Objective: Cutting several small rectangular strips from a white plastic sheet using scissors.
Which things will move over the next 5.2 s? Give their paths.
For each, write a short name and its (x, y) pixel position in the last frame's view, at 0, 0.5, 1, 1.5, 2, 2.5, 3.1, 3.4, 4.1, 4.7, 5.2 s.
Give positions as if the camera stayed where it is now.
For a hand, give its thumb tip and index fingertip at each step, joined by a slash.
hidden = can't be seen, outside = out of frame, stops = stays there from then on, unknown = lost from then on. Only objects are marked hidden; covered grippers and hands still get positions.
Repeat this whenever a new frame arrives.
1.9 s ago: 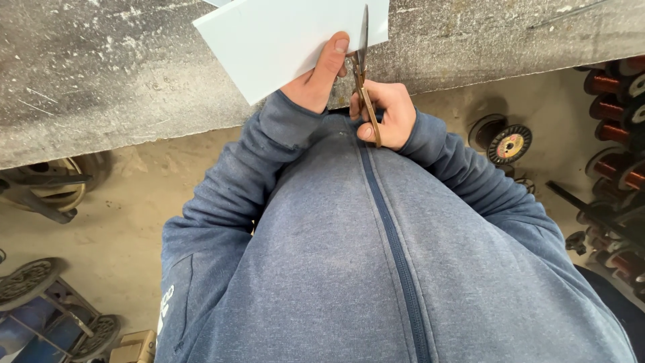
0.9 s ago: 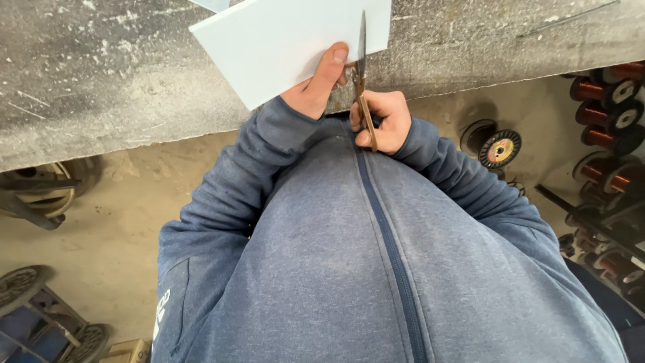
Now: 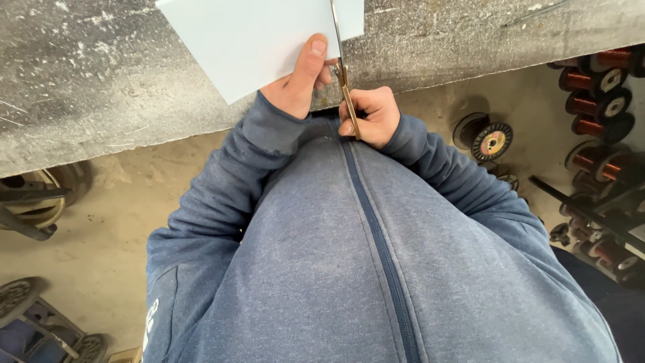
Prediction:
brass-handled scissors: (342, 73) (354, 66) (357, 66) (384, 42) (353, 77) (340, 86) (343, 83) (346, 83) (343, 80) (347, 72) (350, 73)
short white plastic sheet: (257, 35) (287, 40) (290, 42) (305, 55) (262, 36) (281, 36) (288, 41) (288, 41) (281, 40) (290, 39) (299, 43)
left hand: (316, 46)/(328, 47) (336, 60)/(341, 58) (336, 65)/(343, 65) (346, 80)/(355, 63) (297, 55)/(307, 50) (315, 51)/(325, 48) (325, 51)/(331, 45) (325, 53)/(334, 50) (320, 53)/(332, 53) (329, 58)/(339, 64) (336, 68)/(342, 65)
right hand: (338, 130)/(347, 122) (346, 118)/(345, 106) (349, 121)/(342, 104) (364, 92)/(354, 84) (359, 134)/(346, 113) (345, 142)/(341, 118) (347, 139)/(343, 116) (346, 140)/(348, 120) (339, 135)/(348, 123) (341, 126)/(347, 116) (343, 123)/(330, 101)

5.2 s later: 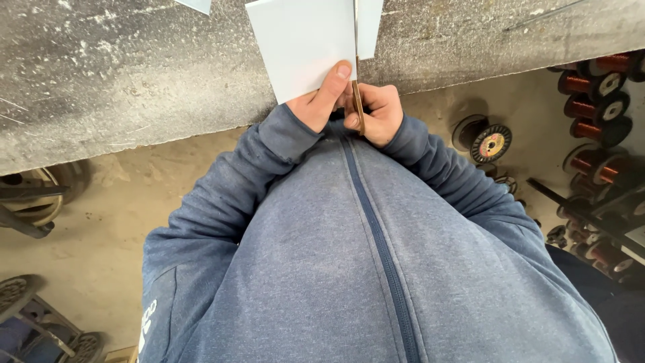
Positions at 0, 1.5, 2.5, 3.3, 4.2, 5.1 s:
brass-handled scissors: (356, 73) (347, 86) (348, 82) (348, 79) (356, 76) (375, 56)
short white plastic sheet: (305, 42) (312, 29) (316, 30) (315, 42) (323, 54) (332, 53)
left hand: (342, 68)/(348, 65) (326, 49)/(335, 53) (329, 47)/(339, 47) (331, 47)/(338, 57) (345, 62)/(351, 65) (349, 78)/(358, 75)
right hand: (348, 123)/(335, 101) (350, 140)/(344, 115) (352, 138)/(350, 119) (347, 136)/(354, 121) (351, 125)/(355, 113) (359, 106)/(356, 95)

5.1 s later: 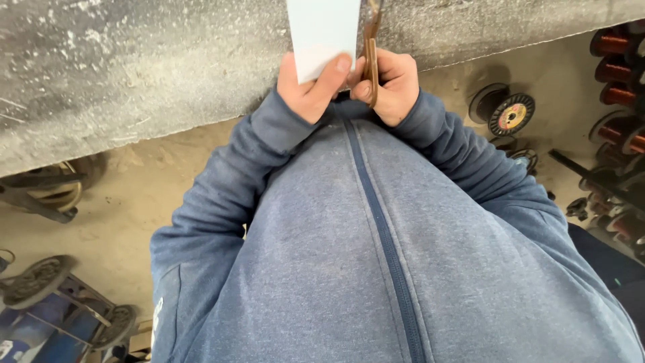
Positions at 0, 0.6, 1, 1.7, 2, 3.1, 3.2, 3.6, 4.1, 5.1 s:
brass-handled scissors: (372, 32) (393, 19) (341, 63) (343, 60) (343, 61) (345, 63) (346, 63) (348, 64) (348, 65) (346, 59)
short white plastic sheet: (324, 32) (336, 19) (319, 4) (328, 10) (327, 10) (329, 12) (329, 12) (331, 11) (326, 12) (314, 11)
left hand: (343, 60)/(353, 55) (317, 52)/(325, 62) (308, 19)/(320, 21) (318, 23)/(328, 25) (319, 24)/(332, 17) (320, 28)/(333, 23) (319, 28)/(333, 24) (321, 29)/(333, 32) (317, 31)/(332, 37) (314, 30)/(328, 44)
right hand: (356, 90)/(353, 78) (371, 75)/(368, 64) (347, 124)/(342, 98) (345, 121)/(342, 94) (346, 122)/(343, 96) (349, 125)/(341, 94) (347, 124)/(343, 96) (347, 126)/(353, 101) (346, 126)/(355, 105) (338, 117)/(351, 104)

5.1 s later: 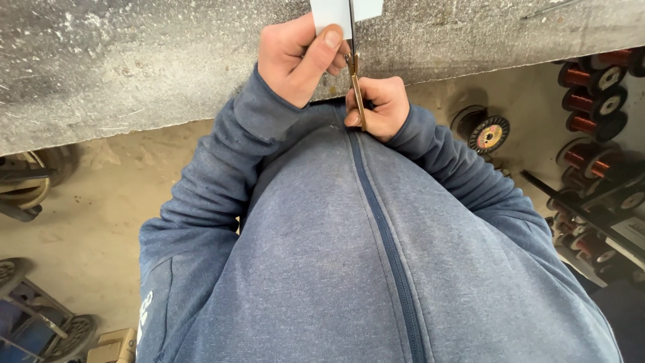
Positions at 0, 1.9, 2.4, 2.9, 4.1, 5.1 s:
brass-handled scissors: (354, 65) (400, 36) (430, 25) (387, 50) (387, 20) (269, 53)
short white plastic sheet: (333, 14) (340, 5) outside hidden hidden hidden
left hand: (332, 32)/(343, 47) outside/(332, 0) outside unknown
right hand: (342, 119)/(354, 109) (375, 88)/(374, 86) (396, 61)/(400, 62) (363, 90)/(374, 83) (369, 50)/(382, 52) (291, 88)/(305, 57)

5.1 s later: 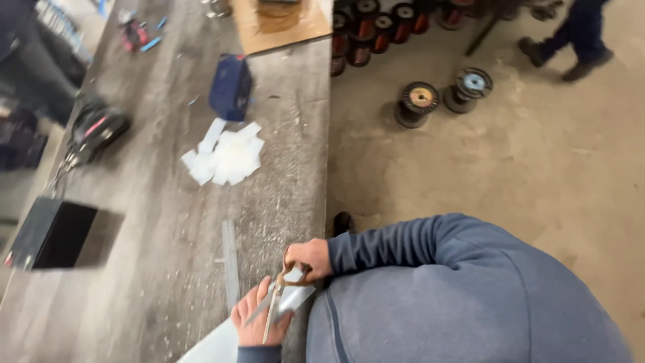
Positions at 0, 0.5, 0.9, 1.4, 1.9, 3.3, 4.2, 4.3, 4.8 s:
brass-handled scissors: (277, 288) (268, 277) (277, 232) (290, 256) (289, 268) (289, 268) (287, 265) stops
long white plastic sheet: (227, 338) (233, 326) outside outside outside outside outside outside outside
left hand: (291, 315)/(267, 278) (304, 318)/(301, 303) (296, 305)/(283, 287) (248, 285)/(259, 271) (256, 273)/(273, 268) (265, 272)/(277, 262) (259, 277)/(273, 264) (262, 275)/(281, 267) (274, 272)/(286, 269)
right hand: (302, 281)/(287, 267) (286, 276)/(279, 263) (287, 260)/(282, 251) (317, 279)/(302, 270) (308, 293)/(305, 278) (311, 294)/(310, 280) (310, 292)/(314, 280) (310, 291)/(314, 279) (306, 287)/(303, 279)

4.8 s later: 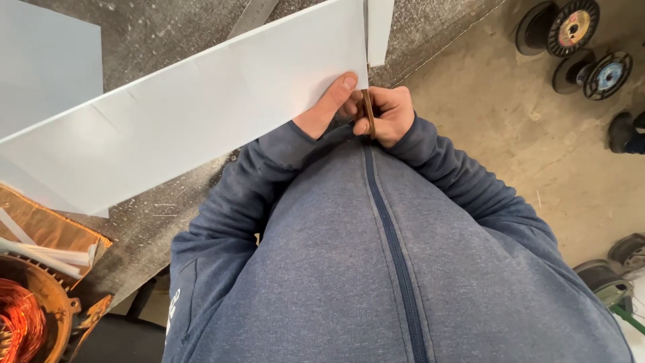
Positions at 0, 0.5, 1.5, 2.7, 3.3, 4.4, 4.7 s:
brass-handled scissors: (367, 79) (367, 76) (400, 43) (350, 90) (349, 89) (352, 87) (353, 84)
long white plastic sheet: (192, 111) (202, 101) (247, 95) (187, 108) (184, 107) (190, 112) (187, 106)
left hand: (349, 78)/(357, 88) (349, 77)/(358, 87) (347, 101)/(347, 82) (324, 63)/(331, 57) stops
right hand: (358, 132)/(352, 113) (354, 125)/(354, 114) (373, 87)/(375, 82) (353, 142)/(345, 112) (350, 141)/(345, 111) (348, 143)/(354, 122) (348, 141)/(354, 123)

